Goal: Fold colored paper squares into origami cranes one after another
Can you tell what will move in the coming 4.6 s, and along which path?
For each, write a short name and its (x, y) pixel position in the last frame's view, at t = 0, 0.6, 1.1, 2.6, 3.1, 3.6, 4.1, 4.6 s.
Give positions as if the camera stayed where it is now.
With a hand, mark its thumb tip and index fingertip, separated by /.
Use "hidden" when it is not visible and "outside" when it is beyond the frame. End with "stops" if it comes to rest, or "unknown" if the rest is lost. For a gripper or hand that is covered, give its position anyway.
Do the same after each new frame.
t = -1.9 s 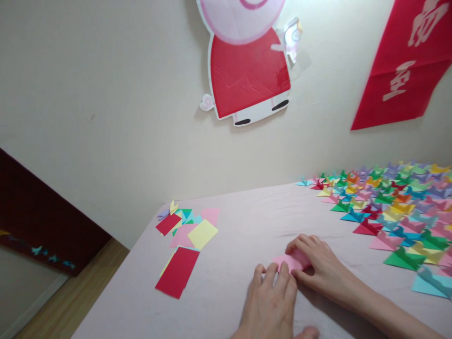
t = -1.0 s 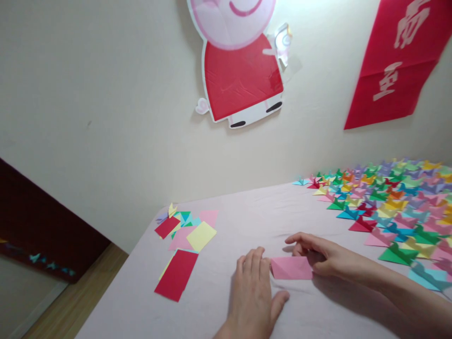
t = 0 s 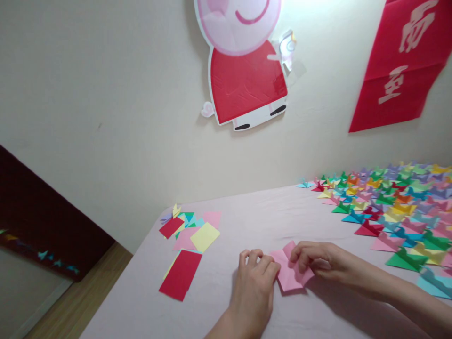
pink origami paper: (291, 268) (285, 258) (282, 257) (283, 257) (283, 254) (286, 255) (289, 244) (260, 231)
left hand: (270, 276)/(281, 274) (283, 286)/(284, 259) (313, 321)/(291, 266) (317, 317)/(291, 263) (316, 319)/(291, 265) (305, 319)/(277, 270) (290, 264)/(277, 233) (256, 222)/(254, 228)
right hand: (303, 268)/(303, 280) (288, 244)/(292, 250) (285, 242)/(287, 248) (286, 244)/(283, 244) (298, 259)/(281, 245) (311, 257)/(286, 236) (293, 247)/(291, 246) (272, 226)/(273, 224)

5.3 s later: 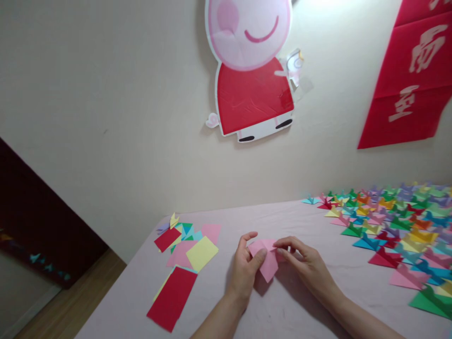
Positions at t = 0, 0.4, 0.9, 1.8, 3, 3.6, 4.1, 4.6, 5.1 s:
pink origami paper: (266, 258) (270, 260) (270, 260) (267, 253) (273, 256) (273, 266) (269, 258) (282, 254) (283, 271)
right hand: (279, 248)/(275, 249) (277, 250)/(277, 255) (276, 252)/(277, 260) (278, 250)/(282, 258) (275, 258)/(272, 256) (273, 257)/(274, 261) (274, 253)/(275, 260) (281, 245)/(284, 252) (284, 259)/(279, 258)

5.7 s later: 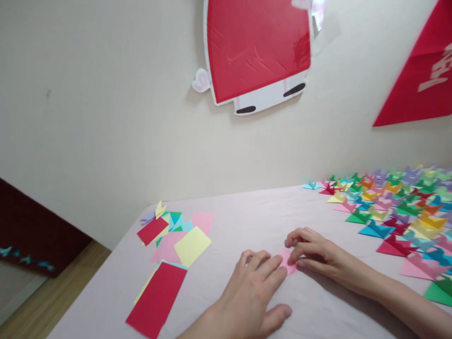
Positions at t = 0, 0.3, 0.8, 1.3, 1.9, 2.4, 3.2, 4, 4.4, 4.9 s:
pink origami paper: (287, 262) (285, 260) (283, 261) (283, 260) (282, 261) (284, 259) (286, 265) (287, 270) stops
left hand: (294, 316)/(291, 274) (292, 317)/(290, 278) (293, 317)/(289, 279) (297, 319)/(293, 276) (298, 321)/(291, 277) (300, 318)/(293, 275) (306, 324)/(296, 274) (285, 281)/(288, 282) (280, 271)/(282, 277) (277, 269)/(279, 276)
right hand: (294, 262)/(293, 269) (289, 256)/(293, 265) (287, 253)/(292, 262) (285, 253)/(291, 261) (285, 252)/(291, 263) (293, 260)/(286, 253) (298, 248)/(289, 244) (298, 267)/(294, 277) (299, 269)/(294, 278) (294, 265)/(296, 276)

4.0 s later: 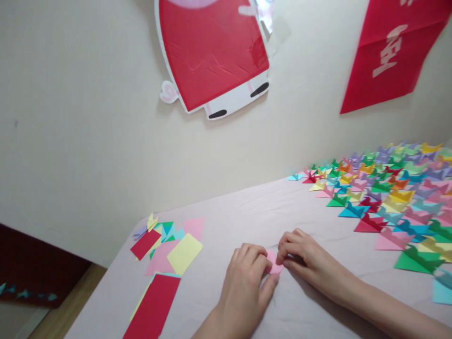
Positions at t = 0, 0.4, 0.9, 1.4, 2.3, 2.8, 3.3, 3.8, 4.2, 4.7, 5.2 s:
left hand: (273, 274)/(274, 275) (268, 265)/(269, 271) (266, 263)/(267, 270) (264, 263)/(267, 271) (265, 265)/(271, 263) (267, 264)/(272, 263) (263, 267)/(270, 264) (264, 268)/(270, 265) (263, 272)/(269, 262) (263, 272)/(268, 266) (260, 272)/(271, 263)
right hand: (284, 258)/(281, 269) (286, 260)/(281, 270) (281, 257)/(282, 268) (282, 258)/(285, 267) (282, 258)/(278, 264) (280, 261)/(276, 263) (280, 257)/(275, 260) (286, 260)/(274, 257) (285, 261)/(273, 257) (279, 265)/(278, 260) (276, 261)/(277, 271)

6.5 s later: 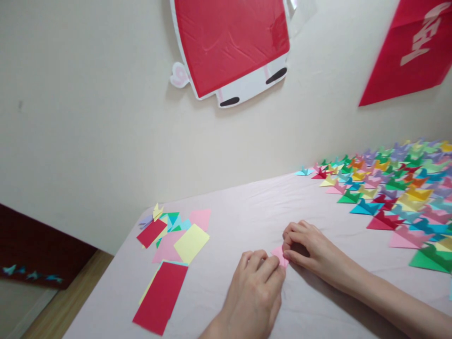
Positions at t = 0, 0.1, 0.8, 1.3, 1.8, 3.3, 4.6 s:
left hand: (280, 285)/(292, 273) (280, 284)/(291, 275) (281, 288)/(293, 271) (284, 285)/(291, 268) (286, 287)/(293, 267) (279, 269)/(284, 268) (274, 259)/(276, 262)
right hand: (284, 248)/(289, 258) (285, 248)/(289, 257) (285, 249)/(288, 258) (285, 247)/(288, 256) (292, 256)/(286, 251) (293, 262)/(286, 260) (284, 255)/(286, 262)

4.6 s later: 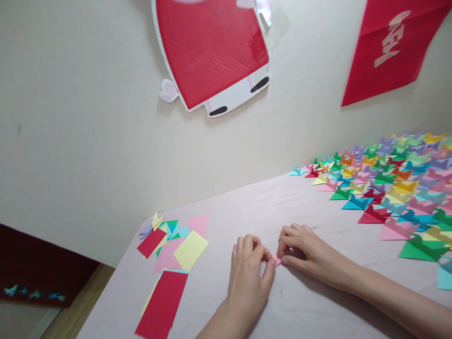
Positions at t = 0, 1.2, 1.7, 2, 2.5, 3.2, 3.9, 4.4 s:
pink origami paper: (276, 260) (276, 260) (278, 259) (275, 261) (274, 261) (275, 261) (264, 244) (266, 243)
left hand: (270, 260)/(272, 264) (271, 260)/(270, 265) (267, 263)/(270, 265) (268, 263)/(271, 262) (272, 265)/(271, 259) (261, 269)/(270, 260) (260, 239)/(263, 245) (261, 245)/(262, 243)
right hand: (280, 255)/(282, 263) (281, 256)/(281, 258) (294, 256)/(279, 256) (287, 255)/(278, 256) (289, 255)/(276, 256) (292, 258)/(279, 262) (266, 243)/(271, 250) (267, 239)/(270, 245)

